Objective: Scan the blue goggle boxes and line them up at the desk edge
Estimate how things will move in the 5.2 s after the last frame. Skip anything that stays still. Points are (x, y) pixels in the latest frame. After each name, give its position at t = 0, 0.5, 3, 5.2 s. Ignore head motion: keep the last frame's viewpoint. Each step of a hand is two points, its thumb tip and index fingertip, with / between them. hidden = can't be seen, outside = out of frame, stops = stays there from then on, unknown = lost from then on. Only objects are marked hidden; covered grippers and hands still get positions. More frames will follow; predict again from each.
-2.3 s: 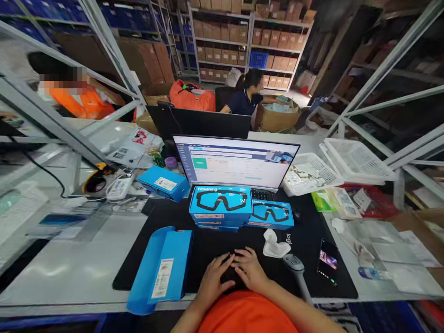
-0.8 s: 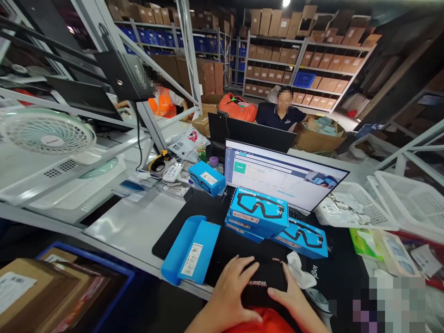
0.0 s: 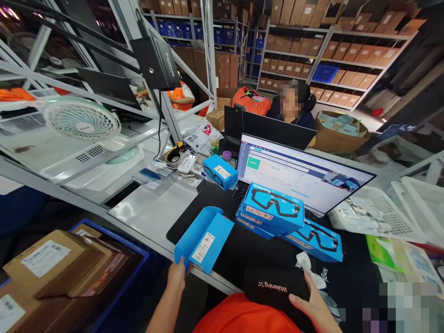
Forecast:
black goggle case: (275, 285) (283, 288) hidden (232, 259)
blue goggle box: (206, 240) (204, 248) (233, 276) (240, 256)
left hand: (183, 246)/(187, 249) (167, 268)/(173, 262) unknown
right hand: (290, 290)/(294, 266) (303, 292)/(300, 268) (255, 284)/(257, 250) (266, 262)/(263, 256)

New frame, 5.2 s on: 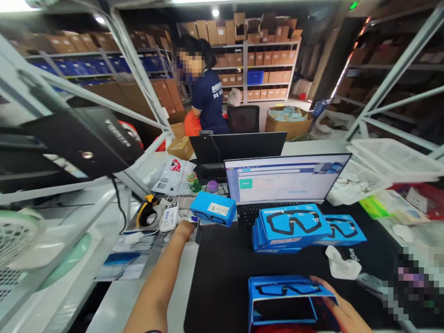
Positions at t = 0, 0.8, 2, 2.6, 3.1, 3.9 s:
blue goggle box: (288, 298) (287, 301) (284, 300) (288, 300) (281, 296) (279, 296)
small white packet: hidden hidden (186, 230) outside hidden hidden
left hand: (201, 231)/(196, 229) (191, 236)/(187, 235) (187, 233)/(185, 232) (189, 329)/(200, 315) (290, 315)/(299, 310) (280, 313)/(291, 302)
right hand: (322, 290)/(308, 280) (322, 289)/(308, 278) (318, 288)/(306, 273) (320, 293)/(331, 314) (322, 303)/(330, 314) (323, 307)/(331, 315)

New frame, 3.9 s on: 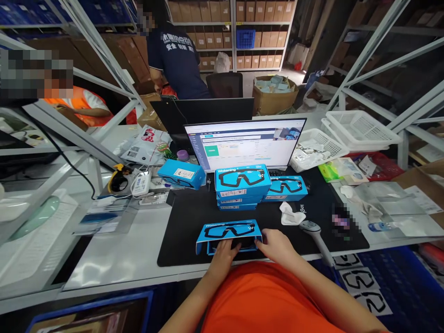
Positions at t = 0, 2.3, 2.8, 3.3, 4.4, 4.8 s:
blue goggle box: (229, 237) hidden hidden (230, 235) (231, 231) (214, 242)

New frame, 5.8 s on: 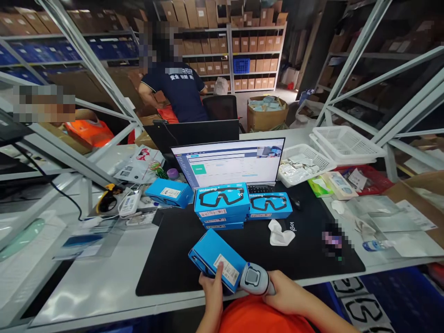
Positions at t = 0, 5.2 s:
blue goggle box: (218, 260) (269, 205)
gray barcode scanner: (255, 279) (259, 255)
right hand: (267, 301)/(254, 292) (290, 201)/(293, 194)

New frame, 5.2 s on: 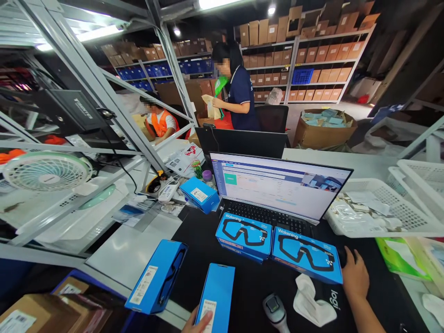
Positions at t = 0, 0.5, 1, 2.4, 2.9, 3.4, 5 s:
blue goggle box: hidden (227, 310) (229, 299) (191, 294) stops
gray barcode scanner: (275, 310) (276, 331) outside hidden hidden outside hidden

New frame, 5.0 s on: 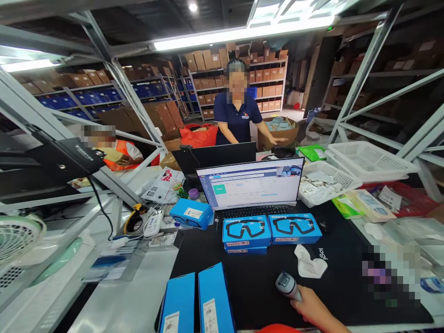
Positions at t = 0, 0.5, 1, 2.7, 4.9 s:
blue goggle box: (246, 231) (246, 231) (246, 231) (231, 234) hidden
gray barcode scanner: hidden hidden (286, 289) (304, 303) hidden

